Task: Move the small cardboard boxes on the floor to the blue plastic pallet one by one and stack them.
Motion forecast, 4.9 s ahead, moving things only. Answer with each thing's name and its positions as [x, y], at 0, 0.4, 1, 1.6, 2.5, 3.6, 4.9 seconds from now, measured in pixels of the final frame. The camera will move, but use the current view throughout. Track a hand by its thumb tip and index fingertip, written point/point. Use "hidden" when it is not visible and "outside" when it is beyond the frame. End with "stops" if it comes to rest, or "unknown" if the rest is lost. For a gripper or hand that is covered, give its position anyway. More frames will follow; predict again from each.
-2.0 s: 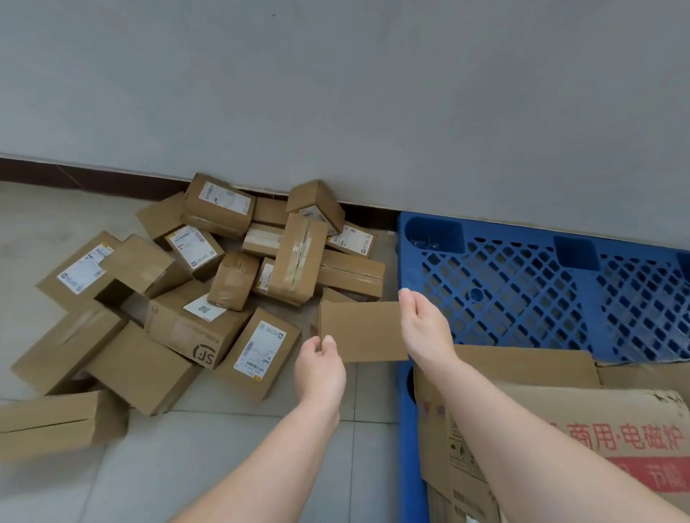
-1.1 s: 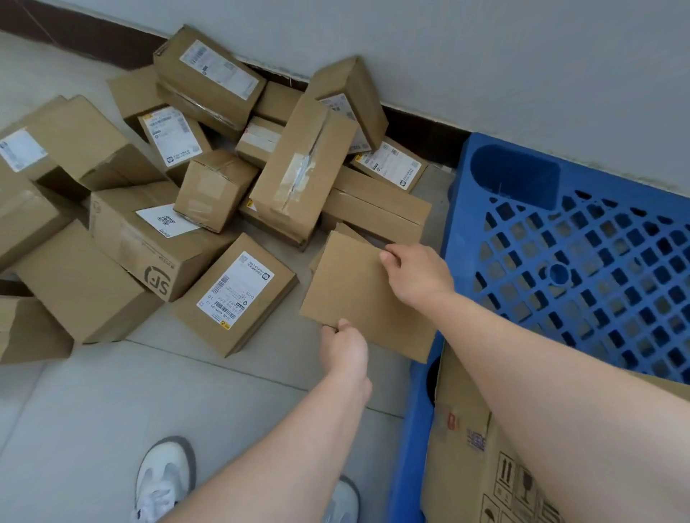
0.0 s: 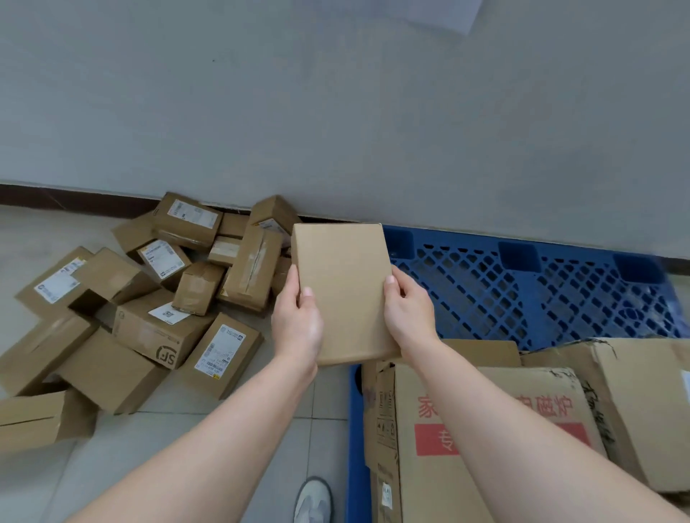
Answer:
plain flat cardboard box: [344, 292] [457, 323] outside outside outside outside hidden
left hand: [301, 286]/[290, 260] [398, 306]/[389, 265] outside outside outside outside [219, 495]/outside
right hand: [394, 274]/[385, 261] [521, 303]/[503, 279] outside outside outside outside [383, 416]/[374, 449]

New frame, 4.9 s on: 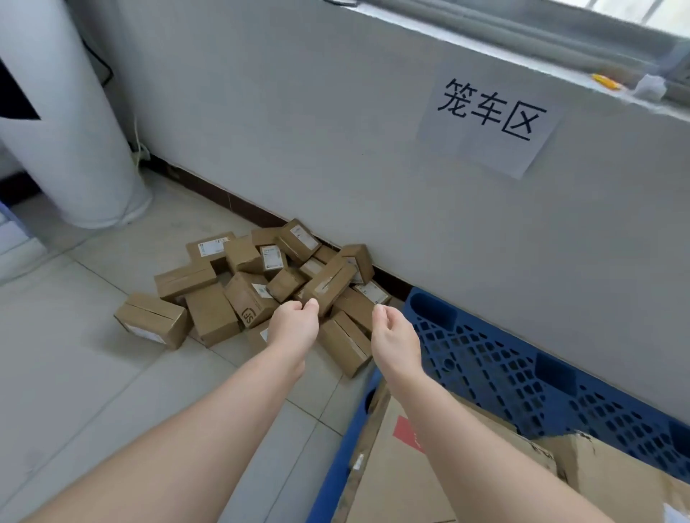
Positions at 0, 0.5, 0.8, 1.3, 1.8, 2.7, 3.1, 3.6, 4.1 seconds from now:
tall taped cardboard box: [329, 284] [329, 284] [329, 284] [329, 284] [329, 284] [339, 284] [333, 284] [343, 264] [377, 261]
left hand: [308, 300]/[315, 312] [240, 237]/[248, 245] [230, 227]/[230, 235] [265, 231]/[264, 233] [299, 246]/[302, 253] [316, 277]/[319, 282] [316, 263]/[317, 271] [330, 248]/[328, 238] [362, 237]/[362, 226]
right hand: [381, 304]/[372, 319] [301, 237]/[303, 242] [286, 224]/[289, 231] [309, 230]/[311, 236] [331, 248]/[328, 254] [331, 278]/[352, 272] [343, 275]/[352, 271] [358, 262]/[369, 257] [398, 257]/[411, 253]

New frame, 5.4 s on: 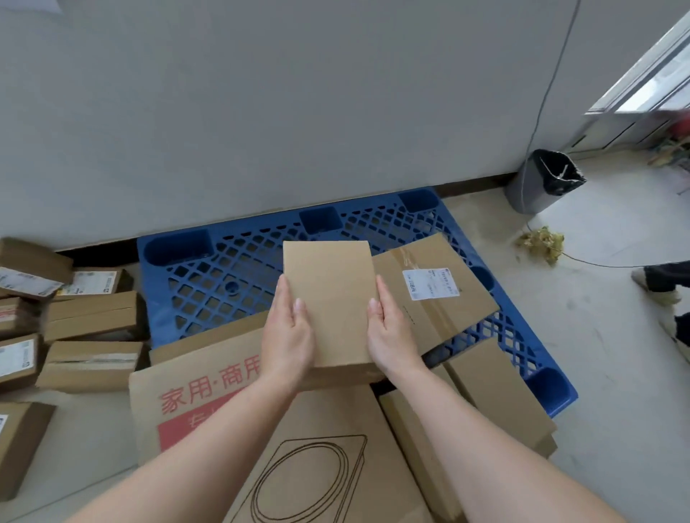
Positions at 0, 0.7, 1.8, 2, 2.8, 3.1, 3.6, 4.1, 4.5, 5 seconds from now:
tall taped cardboard box: [330, 311] [439, 286] [449, 276] [448, 277] [460, 277] stops
left hand: [296, 295]/[280, 269] [433, 275]/[412, 256] [458, 271]/[434, 254] [456, 273]/[434, 255] [411, 251]/[390, 238] [324, 242]/[310, 228] [73, 243]/[71, 229] outside outside outside
right hand: [374, 297]/[380, 273] [481, 273]/[478, 255] [492, 260]/[483, 243] [493, 261]/[484, 244] [456, 241]/[449, 229] [380, 232]/[374, 220] [155, 221]/[165, 208] outside outside outside

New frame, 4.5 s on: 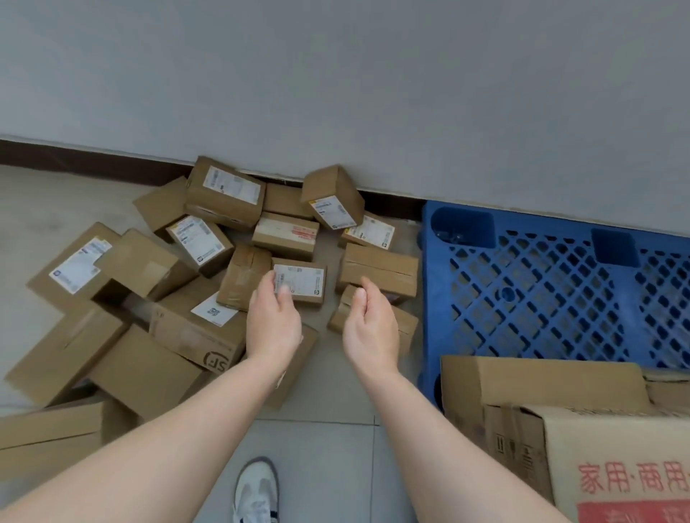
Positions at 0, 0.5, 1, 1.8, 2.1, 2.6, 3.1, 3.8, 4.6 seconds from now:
cardboard box with shipping label: [289, 361] [289, 361] [283, 357] [330, 332] [395, 309] [594, 320] outside outside outside
left hand: [279, 280]/[269, 263] [265, 332]/[266, 323] [261, 340]/[257, 335] [290, 314]/[291, 286] [355, 284]/[349, 242] [592, 278]/[582, 217] outside outside outside
right hand: [362, 288]/[364, 271] [316, 342]/[314, 335] [304, 356]/[301, 352] [367, 323]/[381, 299] [459, 299]/[473, 267] outside outside outside outside

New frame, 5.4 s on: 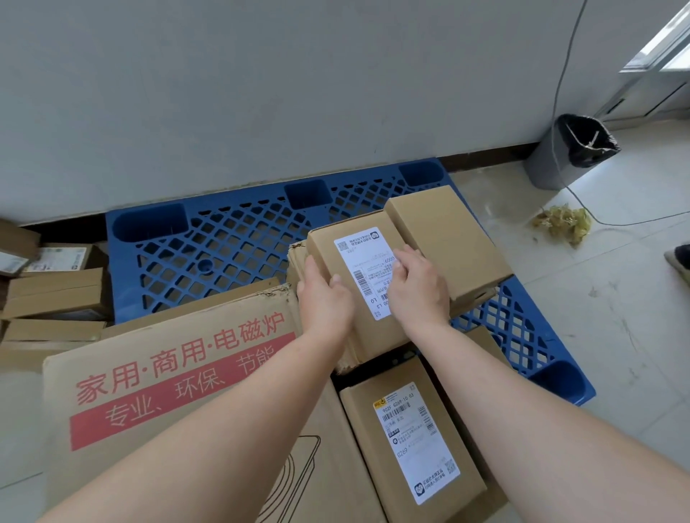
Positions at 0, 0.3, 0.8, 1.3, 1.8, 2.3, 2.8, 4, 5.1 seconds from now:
taped cardboard box with shipping label: [49, 343] [49, 343] [49, 343] [49, 343] [49, 343] [49, 343] [49, 343] outside outside
left hand: [333, 275]/[318, 250] [276, 257]/[261, 241] [64, 233]/[70, 225] outside outside outside outside outside outside
right hand: [403, 261]/[393, 249] [369, 250]/[368, 236] [184, 217]/[199, 206] outside outside outside outside/[20, 322] [35, 388]/[50, 375] outside

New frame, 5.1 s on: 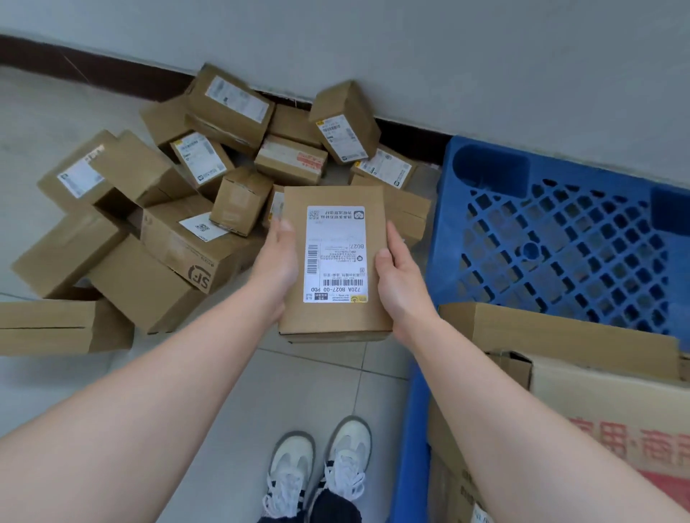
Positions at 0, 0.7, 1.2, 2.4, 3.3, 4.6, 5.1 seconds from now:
taped cardboard box with shipping label: [334, 262] outside hidden hidden outside hidden hidden
left hand: [283, 212]/[286, 216] [572, 197]/[559, 125] outside outside outside unknown
right hand: [385, 247]/[388, 217] outside outside outside outside unknown

